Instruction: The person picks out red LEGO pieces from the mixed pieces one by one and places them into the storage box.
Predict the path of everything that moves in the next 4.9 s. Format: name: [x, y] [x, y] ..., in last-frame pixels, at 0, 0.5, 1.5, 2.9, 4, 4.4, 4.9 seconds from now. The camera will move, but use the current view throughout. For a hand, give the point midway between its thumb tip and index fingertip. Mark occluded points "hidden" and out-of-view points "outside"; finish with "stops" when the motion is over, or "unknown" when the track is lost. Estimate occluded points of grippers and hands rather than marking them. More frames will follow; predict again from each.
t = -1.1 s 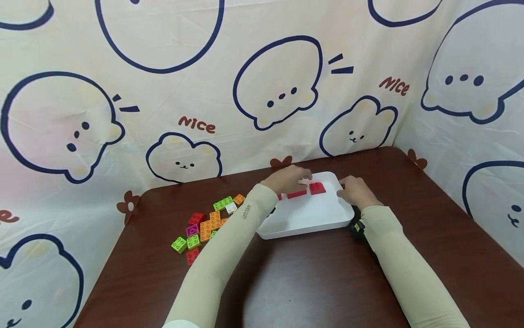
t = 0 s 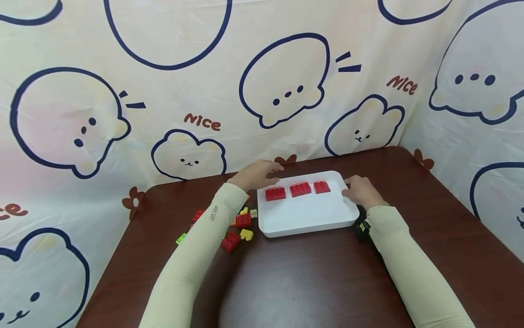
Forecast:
red square LEGO brick: [198, 216] [198, 216] [198, 216] [201, 207] [202, 204] [208, 199] [220, 194]
left hand: [275, 177] [255, 175] [227, 187] [205, 211] [204, 211] [210, 206] [221, 198]

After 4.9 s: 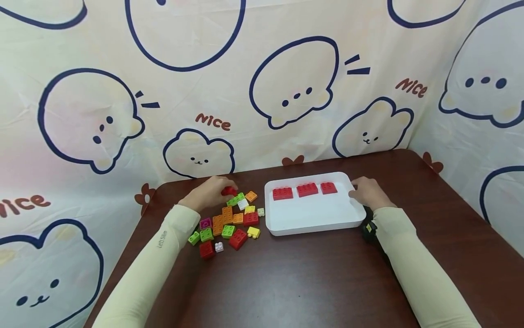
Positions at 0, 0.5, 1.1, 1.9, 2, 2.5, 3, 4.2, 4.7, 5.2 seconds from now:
red square LEGO brick: [229, 191] [242, 185] [260, 187] [274, 190] [277, 192] [284, 198] [284, 201] [282, 204] stops
left hand: [230, 196] [244, 191] [260, 193] [276, 196] [278, 197] [282, 205] [282, 209] [281, 209] [270, 200] [259, 201]

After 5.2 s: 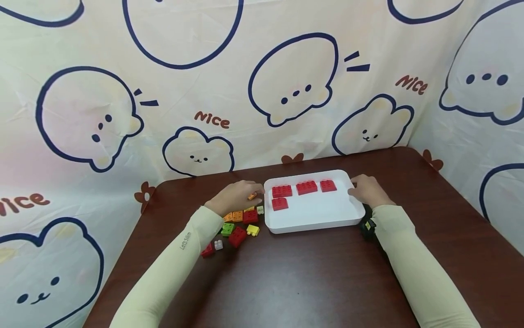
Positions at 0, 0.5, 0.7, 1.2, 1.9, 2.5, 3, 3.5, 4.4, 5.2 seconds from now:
red square LEGO brick: [250, 216] [250, 216] [250, 216] [250, 216] [250, 215] [250, 215] [251, 215] [249, 212] [250, 204] [258, 198]
left hand: [258, 199] [251, 203] [251, 205] [248, 211] [249, 217] [248, 218] [248, 217] [247, 216] [249, 208] [258, 202]

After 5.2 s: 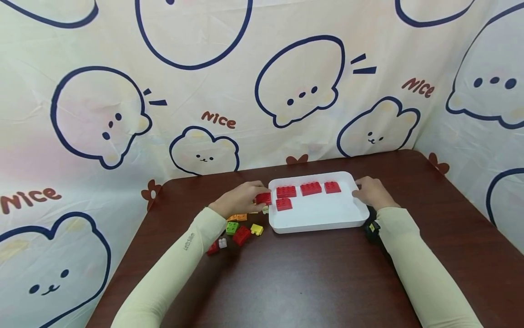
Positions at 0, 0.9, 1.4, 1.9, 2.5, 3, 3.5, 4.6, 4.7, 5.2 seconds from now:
red square LEGO brick: [263, 198] [278, 192] [290, 189] [295, 188] [300, 189] [303, 194] [305, 199] stops
left hand: [262, 201] [277, 196] [290, 194] [294, 192] [298, 193] [300, 197] [301, 201] [303, 198] [302, 196] [287, 191]

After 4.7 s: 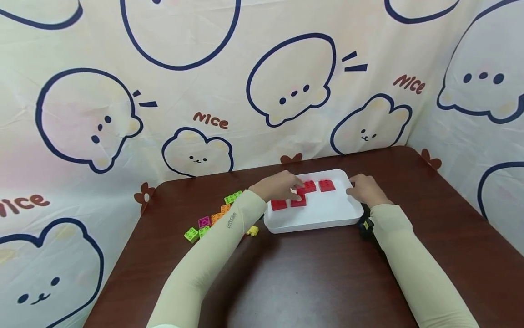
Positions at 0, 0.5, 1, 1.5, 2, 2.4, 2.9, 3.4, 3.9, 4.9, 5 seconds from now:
red square LEGO brick: [237, 237] [237, 237] [237, 237] [237, 237] [237, 237] [237, 237] [237, 237] [237, 235] [236, 236] [237, 223] [238, 222]
left hand: [296, 196] [281, 191] [271, 192] [262, 197] [250, 206] [243, 212] [239, 222] [235, 236] [236, 239] [236, 228] [236, 227]

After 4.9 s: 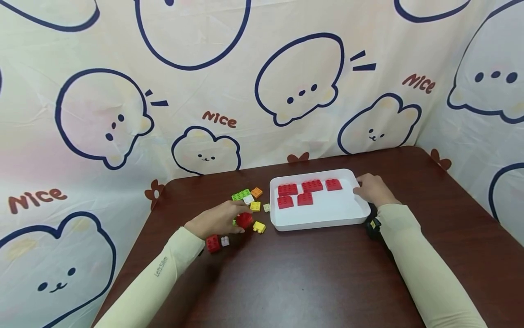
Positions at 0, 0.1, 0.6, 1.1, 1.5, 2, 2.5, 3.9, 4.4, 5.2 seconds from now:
red square LEGO brick: [245, 220] [245, 219] [248, 214] [257, 209] [264, 206] [274, 202] [284, 198] [313, 192] [320, 190] [326, 191]
left hand: [243, 225] [243, 224] [247, 220] [257, 215] [262, 211] [271, 207] [283, 204] [312, 197] [319, 194] [324, 196]

